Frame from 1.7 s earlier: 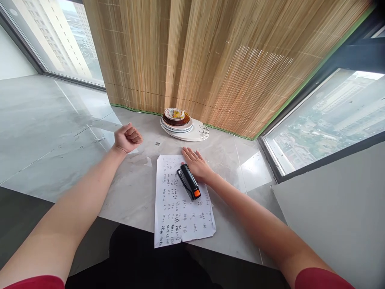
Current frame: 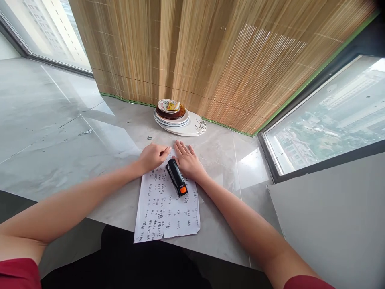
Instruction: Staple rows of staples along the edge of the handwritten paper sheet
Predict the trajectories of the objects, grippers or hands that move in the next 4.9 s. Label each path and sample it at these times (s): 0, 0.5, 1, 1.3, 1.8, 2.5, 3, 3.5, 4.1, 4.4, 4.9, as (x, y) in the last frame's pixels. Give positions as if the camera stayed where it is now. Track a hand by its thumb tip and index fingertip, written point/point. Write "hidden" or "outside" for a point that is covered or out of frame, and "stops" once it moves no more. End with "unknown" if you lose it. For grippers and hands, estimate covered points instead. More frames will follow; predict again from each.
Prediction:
black stapler with orange button: (177, 177) (177, 177) (177, 179) (174, 161) (167, 149) (166, 152) stops
left hand: (171, 149)/(159, 157) (165, 168)/(177, 157) (176, 178)/(180, 172) (174, 162)/(173, 155) (169, 149)/(165, 144) (170, 153)/(164, 147) (134, 121)/(156, 123) (138, 126)/(155, 125) (135, 124)/(155, 128) (130, 125)/(153, 133) (138, 128)/(156, 135)
right hand: (173, 156)/(174, 144) (174, 157)/(174, 145) (175, 153)/(173, 144) (184, 143)/(178, 141) (184, 141)/(177, 145) (181, 146)/(178, 145) (186, 143)/(182, 151) (184, 146)/(191, 157) (183, 148)/(192, 155) (182, 148)/(191, 155) (168, 156)/(169, 148)

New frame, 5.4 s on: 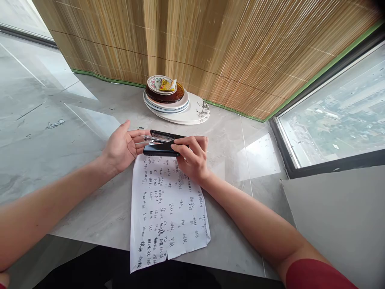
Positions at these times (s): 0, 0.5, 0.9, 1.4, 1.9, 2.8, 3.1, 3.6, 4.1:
black stapler with orange button: (165, 144) (166, 148) (171, 142) (170, 144) (172, 141) (169, 136) (166, 140) (163, 150) (162, 151)
left hand: (129, 122)/(152, 130) (139, 128)/(156, 135) (139, 130)/(151, 131) (148, 131)/(151, 134) (147, 131)/(149, 131) (131, 131)/(134, 121) (133, 127)/(131, 115) (154, 126)/(146, 116) (157, 147)/(141, 126)
right hand: (177, 149)/(169, 149) (175, 152)/(169, 155) (184, 148)/(175, 149) (183, 147)/(175, 150) (183, 147)/(176, 149) (180, 143)/(180, 136) (173, 147)/(177, 139) (170, 154)/(170, 145) (163, 162)/(152, 148)

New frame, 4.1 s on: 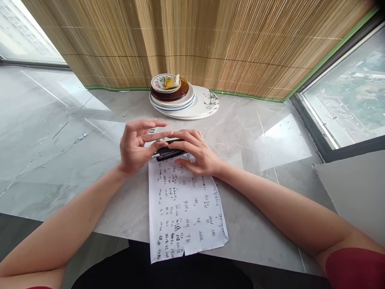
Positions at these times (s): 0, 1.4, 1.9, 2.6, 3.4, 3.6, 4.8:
black stapler with orange button: (174, 149) (175, 149) (175, 149) (177, 146) (185, 136) (186, 136) (191, 129)
silver strip of staples: hidden (147, 132) (142, 128) (149, 124) (152, 138) (152, 140) hidden
left hand: (169, 146)/(151, 128) (153, 132)/(155, 128) (151, 127)/(152, 126) (156, 123)/(158, 123) (170, 139)/(169, 136) (171, 141)/(170, 138) (166, 136)/(165, 132)
right hand: (177, 160)/(165, 148) (213, 130)/(209, 118) (213, 130)/(211, 126) (184, 147)/(179, 140) (189, 140)/(185, 132) (190, 139)/(186, 132) (196, 131)/(192, 122)

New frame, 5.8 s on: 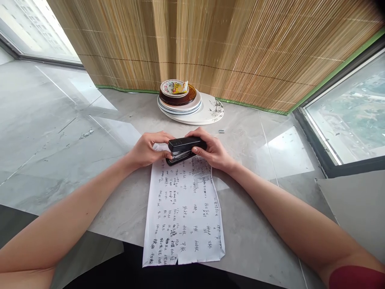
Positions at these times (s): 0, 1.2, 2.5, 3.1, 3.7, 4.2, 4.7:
black stapler with orange button: (186, 149) (202, 131) (201, 143) (198, 148) stops
handwritten paper sheet: (183, 206) (172, 189) (163, 177) (157, 178) (158, 179) (157, 178) (169, 177)
left hand: (177, 157)/(176, 149) (159, 138)/(160, 141) (180, 158)/(183, 141) (179, 159)/(182, 146) (180, 162)/(185, 161) (178, 162)/(185, 165) (178, 166)/(192, 163)
right hand: (193, 148)/(186, 138) (209, 129)/(206, 123) (209, 125)/(208, 139) (198, 132)/(203, 147) stops

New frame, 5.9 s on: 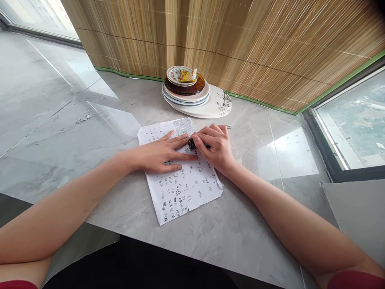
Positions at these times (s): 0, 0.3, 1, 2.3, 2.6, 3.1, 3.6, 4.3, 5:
black stapler with orange button: (201, 144) (200, 144) (200, 145) (200, 146) (200, 146) (200, 147) (204, 140) (217, 136) (202, 151)
left hand: (182, 169)/(197, 162) (181, 169)/(197, 161) (180, 168)/(196, 162) (181, 169)/(198, 161) (181, 170)/(198, 161) (181, 170)/(198, 163) (180, 169)/(197, 162) (161, 117)/(153, 134) (141, 104)/(132, 122)
right hand: (195, 136)/(190, 142) (195, 136)/(191, 144) (195, 137)/(192, 147) (195, 137)/(193, 147) (196, 137)/(194, 147) (194, 139)/(195, 151) (201, 132)/(201, 146) (218, 137)/(222, 134) (201, 154)/(203, 154)

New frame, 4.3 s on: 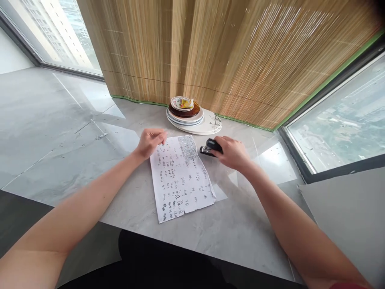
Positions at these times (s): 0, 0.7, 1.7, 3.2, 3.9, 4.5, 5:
black stapler with orange button: (212, 148) (201, 161) (169, 166) (191, 169) (199, 151) (197, 153) (197, 153)
handwritten paper sheet: (180, 177) (180, 177) (180, 177) (188, 191) (192, 189) stops
left hand: (171, 134)/(163, 146) (157, 124)/(147, 137) (130, 112)/(122, 125) (176, 152)/(160, 151) (177, 154)/(161, 150) (179, 150)/(165, 148) (181, 159)/(178, 154)
right hand: (214, 149)/(216, 147) (201, 163)/(203, 163) (159, 148)/(163, 138) (194, 166)/(197, 162) (206, 156)/(203, 150) (218, 148)/(213, 158) (219, 151)/(225, 162)

